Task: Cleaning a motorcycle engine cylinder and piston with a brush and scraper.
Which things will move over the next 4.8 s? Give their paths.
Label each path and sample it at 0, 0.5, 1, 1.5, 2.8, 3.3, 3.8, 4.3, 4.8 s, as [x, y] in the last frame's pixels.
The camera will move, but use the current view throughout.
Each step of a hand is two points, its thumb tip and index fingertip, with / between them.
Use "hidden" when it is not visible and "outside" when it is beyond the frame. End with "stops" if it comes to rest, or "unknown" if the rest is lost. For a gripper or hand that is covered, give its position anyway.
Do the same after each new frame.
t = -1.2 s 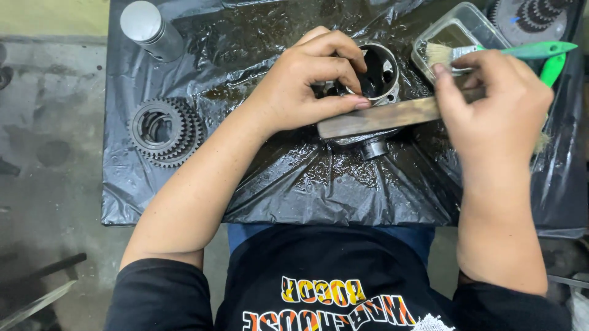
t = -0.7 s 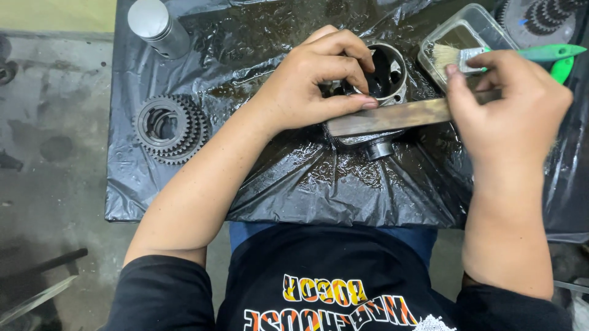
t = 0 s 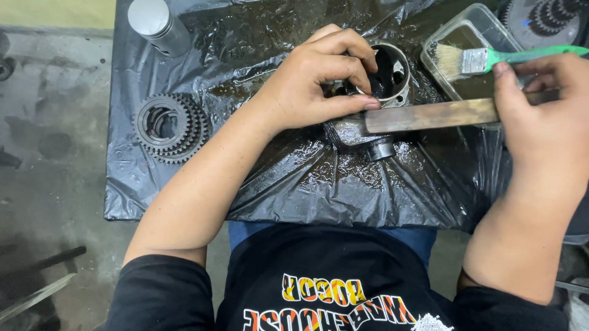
long flat abrasive scraper bar: [459, 113] [454, 115] [427, 120] [418, 131] [378, 128] [364, 121] [360, 124] [343, 148] [337, 132]
left hand: [378, 104]/[364, 97] [367, 93]/[367, 95] [363, 157]/[370, 94] [364, 138]/[371, 94] [330, 52]/[363, 45] [314, 16]/[348, 25] [332, 33]/[351, 31] [342, 36]/[349, 20] [329, 18]/[334, 7]
right hand: [498, 67]/[514, 75] [484, 70]/[497, 73] [458, 81]/[476, 77] [443, 155]/[435, 119] [397, 157]/[395, 128] [386, 156]/[385, 127] [376, 160]/[377, 128] [349, 222]/[335, 183] [306, 213]/[334, 201]

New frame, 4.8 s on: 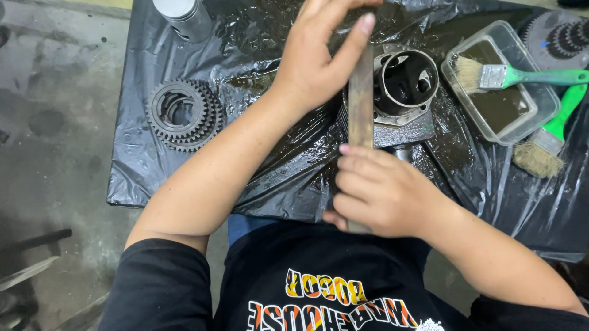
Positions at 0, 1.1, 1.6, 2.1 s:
long flat abrasive scraper bar: [361, 134] [346, 133] [352, 103] [335, 124]
left hand: [367, 19]/[372, 9] [349, 7]/outside [350, 7]/outside outside
right hand: [324, 213]/[351, 203] [301, 204]/[322, 195] [294, 173]/[320, 168] [266, 218]/[300, 175]

